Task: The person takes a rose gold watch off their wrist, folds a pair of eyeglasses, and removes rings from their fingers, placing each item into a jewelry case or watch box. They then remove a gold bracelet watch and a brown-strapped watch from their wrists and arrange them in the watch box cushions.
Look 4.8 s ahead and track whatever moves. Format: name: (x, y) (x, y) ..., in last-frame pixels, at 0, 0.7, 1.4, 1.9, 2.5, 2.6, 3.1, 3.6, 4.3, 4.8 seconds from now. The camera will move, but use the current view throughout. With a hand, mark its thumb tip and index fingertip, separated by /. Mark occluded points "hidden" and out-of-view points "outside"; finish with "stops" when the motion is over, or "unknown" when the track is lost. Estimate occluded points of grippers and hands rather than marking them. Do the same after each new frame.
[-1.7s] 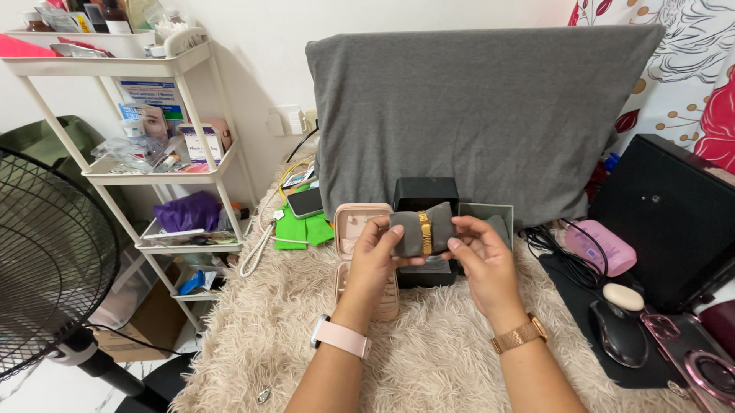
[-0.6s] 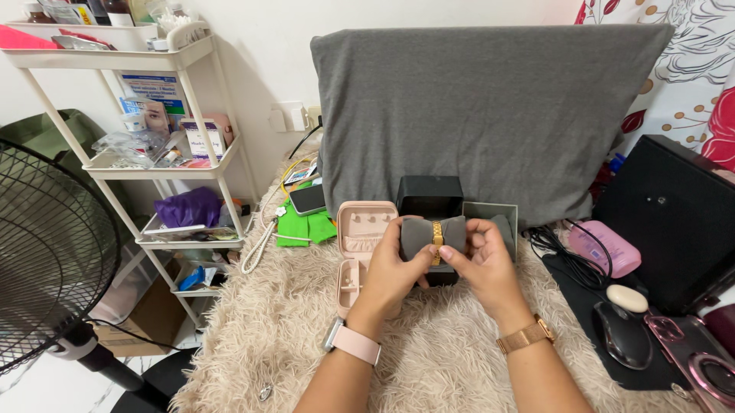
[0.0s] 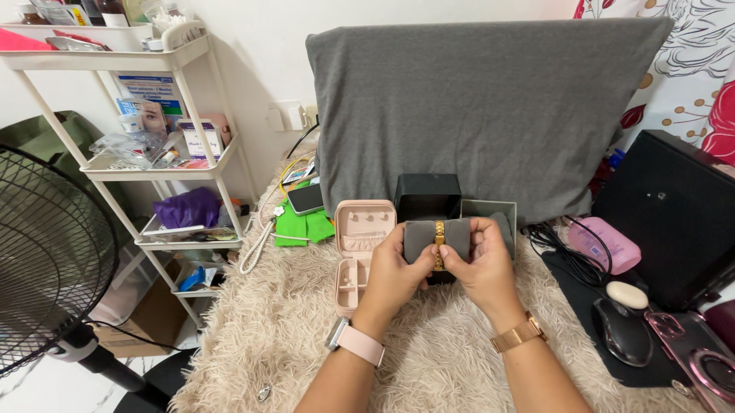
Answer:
gold bracelet watch on grey cushion: (438, 240) (436, 230) (431, 238) (428, 249) stops
rose gold mesh-strap watch: hidden hidden hidden hidden hidden hidden hidden hidden (529, 273) (525, 289)
left hand: (438, 248)/(432, 234) (430, 251)/(430, 213) (420, 260)/(413, 210) (416, 259)/(413, 225) (416, 253)/(414, 230) (415, 253)/(413, 230) (388, 235)/(393, 224) (416, 240)/(420, 233) (485, 283)/(485, 295) (480, 292)/(486, 305)
right hand: (443, 248)/(459, 226) (454, 251)/(464, 225) (439, 254)/(448, 220) (437, 259)/(438, 231) (436, 255)/(436, 233) (437, 254)/(436, 232) (462, 235)/(460, 224) (520, 220)/(521, 207) (500, 156)/(484, 150) (494, 176)/(475, 169)

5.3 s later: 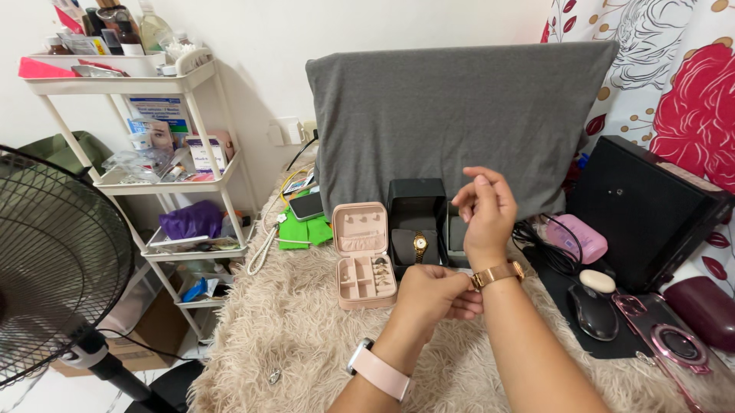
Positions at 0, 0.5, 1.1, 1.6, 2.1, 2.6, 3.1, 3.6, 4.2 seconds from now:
rose gold mesh-strap watch: (510, 271) (519, 261) (487, 258) (466, 247) (438, 236) (438, 247) (446, 249) (469, 255) (456, 253)
left hand: (467, 278)/(473, 285) (452, 282)/(457, 291) (459, 271)/(466, 279) (451, 215)/(452, 213) (436, 196)/(436, 196) (428, 207)/(427, 206) (435, 220)/(434, 220) (454, 278)/(449, 261) (454, 272)/(467, 242)
right hand: (485, 176)/(469, 172) (499, 157)/(485, 149) (413, 191)/(410, 187) (391, 234)/(390, 221) (477, 252)/(466, 219) (440, 262)/(427, 234) (450, 264)/(435, 239) (484, 240)/(451, 218) (474, 218)/(458, 202)

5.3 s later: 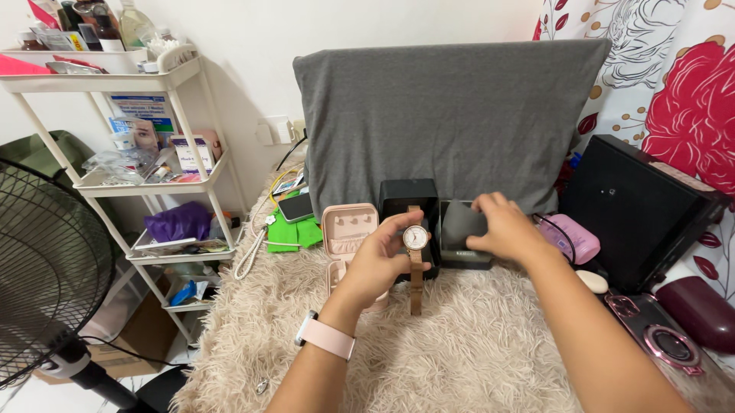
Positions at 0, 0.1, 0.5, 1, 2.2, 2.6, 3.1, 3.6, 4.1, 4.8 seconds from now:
rose gold mesh-strap watch: (416, 237) (414, 239) (420, 244) (436, 241) (426, 256) (440, 233) (443, 228) (439, 225) (425, 236) (406, 224)
grey watch cushion: (463, 225) (466, 216) (461, 212) (427, 254) (421, 276) (434, 256) (437, 250) (439, 246) (422, 256) (401, 230)
left hand: (415, 261)/(423, 216) (411, 262)/(422, 218) (408, 268)/(431, 225) (414, 267)/(445, 228) (405, 244)/(420, 229) (398, 248)/(417, 225) (403, 266)/(414, 214) (417, 271)/(420, 212) (414, 271)/(413, 225) (396, 233)/(392, 208)
right hand: (469, 241)/(475, 208) (469, 234)/(480, 198) (459, 232)/(473, 196) (439, 268)/(430, 215) (434, 258)/(431, 227) (455, 232)/(445, 220) (458, 223)/(449, 217) (454, 218)/(444, 218) (440, 227)/(434, 225) (417, 252)/(431, 227)

